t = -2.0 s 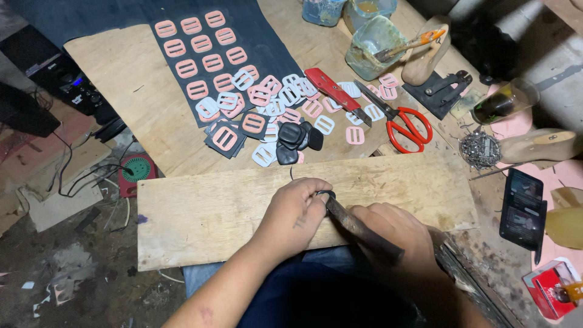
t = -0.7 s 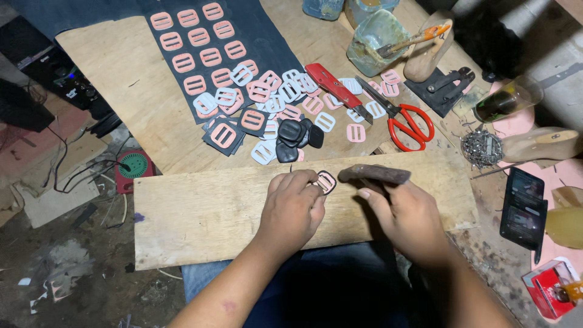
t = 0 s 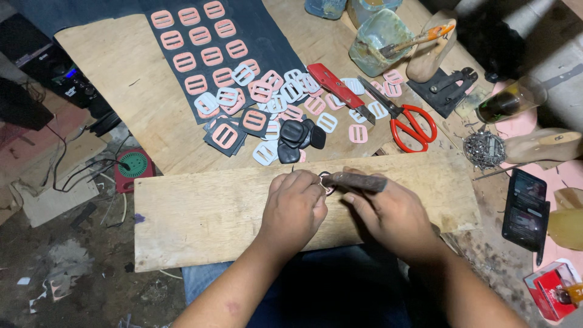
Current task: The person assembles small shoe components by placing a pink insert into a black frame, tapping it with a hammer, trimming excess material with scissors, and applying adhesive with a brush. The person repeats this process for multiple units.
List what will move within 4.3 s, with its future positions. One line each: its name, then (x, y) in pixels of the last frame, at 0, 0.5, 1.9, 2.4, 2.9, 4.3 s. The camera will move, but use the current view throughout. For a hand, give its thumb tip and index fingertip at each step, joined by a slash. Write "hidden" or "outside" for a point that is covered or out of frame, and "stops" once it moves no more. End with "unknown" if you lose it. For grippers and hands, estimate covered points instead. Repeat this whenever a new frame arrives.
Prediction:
hammer with wooden handle: (363, 187) (369, 186) (378, 243) (345, 195) hidden (368, 255)
black buckle with pink insert: (325, 183) (327, 180) outside hidden hidden hidden
left hand: (321, 199)/(323, 192) (323, 198)/(324, 188) (302, 3)/(303, 6) outside unknown
right hand: (346, 200)/(344, 181) (355, 196)/(354, 176) (341, 243)/(343, 212) (341, 241)/(341, 206) (340, 238)/(341, 205) (329, 251)/(331, 224)

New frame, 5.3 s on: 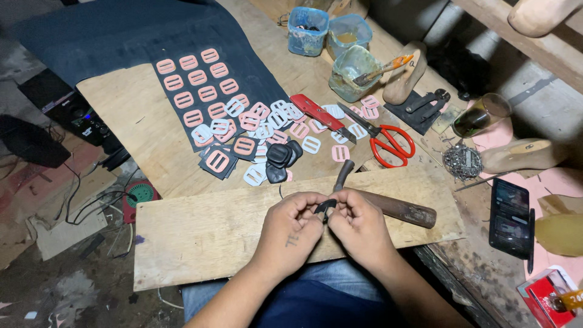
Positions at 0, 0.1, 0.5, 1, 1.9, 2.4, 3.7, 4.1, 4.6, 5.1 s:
red-handled scissors: (380, 136) (380, 136) (380, 136) (375, 131) (331, 223) (336, 225) (331, 229) stops
black buckle with pink insert: (325, 208) (321, 207) (311, 206) (301, 200) (278, 177) (279, 180) (283, 183) (274, 171) (281, 177) (279, 182)
left hand: (321, 216)/(328, 200) (317, 214)/(323, 196) (313, 211)/(312, 194) (296, 200)/(294, 186) (267, 172)/(269, 166) (267, 174)/(275, 168) (271, 179)/(280, 172) (273, 179)/(273, 164) (265, 171)/(274, 174) (266, 169)/(279, 181)
right hand: (333, 214)/(329, 203) (332, 212)/(325, 201) (352, 186)/(346, 178) (383, 146)/(395, 126) (336, 228)/(323, 235) (343, 229)/(330, 240) (332, 241)/(334, 248) (335, 239)/(327, 245) (338, 233)/(325, 246) (331, 240)/(328, 245)

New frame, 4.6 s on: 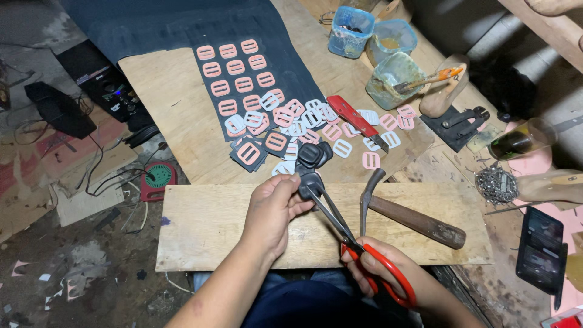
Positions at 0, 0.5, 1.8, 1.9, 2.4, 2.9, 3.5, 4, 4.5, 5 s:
right hand: (363, 252)/(346, 262) (354, 257)/(349, 261) (351, 256)/(346, 261) (351, 256)/(347, 261) (350, 260)/(349, 267) (350, 254)/(345, 264) (350, 255)/(343, 263) (352, 256)/(342, 259) (353, 263)/(347, 261) (349, 265)/(349, 261)

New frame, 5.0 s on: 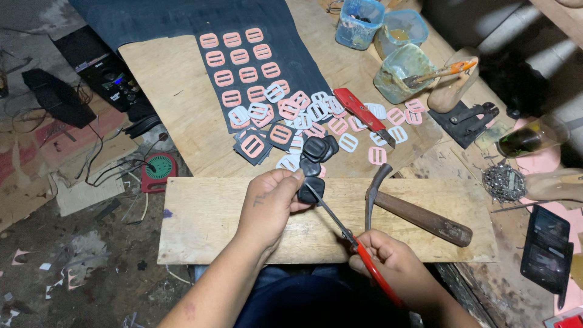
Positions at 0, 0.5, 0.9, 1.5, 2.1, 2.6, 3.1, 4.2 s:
red-handled scissors: (353, 240) (352, 239) (359, 238) (358, 239) (389, 217) (424, 160) (428, 165) (428, 165)
black buckle with pink insert: (311, 190) (309, 190) (308, 190) (308, 199) (302, 181) (315, 201) (337, 218) (350, 214)
left hand: (300, 172)/(310, 184) (300, 172)/(307, 185) (302, 174)/(302, 191) (303, 180)/(308, 194) (297, 179)/(295, 181) (315, 200)/(314, 187) (337, 228)/(338, 211) (344, 233)/(350, 219)
right hand: (352, 263)/(352, 258) (352, 265)/(361, 262) (352, 265)/(368, 244) (357, 267)/(366, 244) (384, 240)/(405, 219) (427, 176)/(437, 164) (348, 222)/(345, 210) (359, 227)/(346, 223)

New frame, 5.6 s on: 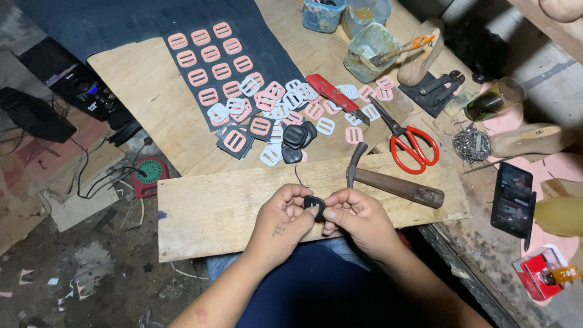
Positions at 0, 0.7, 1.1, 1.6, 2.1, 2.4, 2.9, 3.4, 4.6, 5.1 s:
hammer with wooden handle: (387, 183) (387, 183) (387, 183) (383, 180) (355, 175) (343, 179) (353, 179) (342, 186) (364, 181) (369, 180)
black buckle with pink insert: (314, 208) (319, 181) (317, 183) (315, 175) (311, 173) stops
left hand: (314, 212)/(312, 197) (315, 183)/(321, 175) (311, 182)/(314, 178) (313, 189)/(314, 178) (310, 193)/(319, 179) (311, 191)/(319, 177) (312, 187)/(312, 176) (312, 186)/(308, 172) (311, 186)/(309, 166) (302, 174)/(306, 162)
right hand: (329, 211)/(324, 203) (332, 181)/(329, 186) (333, 185)/(332, 184) (374, 187)/(383, 171) (358, 186)/(354, 176) (347, 194)/(342, 178) (357, 196)/(359, 191) (347, 200)/(349, 196) (361, 192)/(360, 170) (360, 192)/(358, 170)

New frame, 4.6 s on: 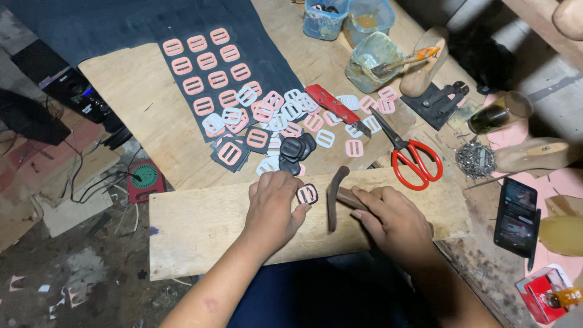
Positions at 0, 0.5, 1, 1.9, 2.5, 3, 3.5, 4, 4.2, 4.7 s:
hammer with wooden handle: (360, 203) (366, 202) (370, 196) stops
black buckle with pink insert: (307, 194) (305, 192) (298, 193) (298, 187) (300, 184) (301, 181) (307, 167) (312, 177) (309, 181) (310, 195)
left hand: (305, 208)/(304, 188) (297, 193)/(301, 180) (290, 194)/(293, 184) (292, 187)/(295, 178) (292, 185)/(296, 176) (293, 184)/(298, 174) (295, 168)/(299, 160) (302, 176)/(308, 166) (301, 176)/(307, 167) (303, 190)/(299, 174)
right hand: (356, 216)/(356, 192) (356, 214)/(354, 191) (361, 123)/(384, 78) (362, 67)/(368, 28) (361, 62)/(364, 43) (373, 70)/(371, 48) (332, 174)/(324, 145) (326, 185)/(318, 159) (327, 188)/(317, 168) (324, 179)/(323, 154)

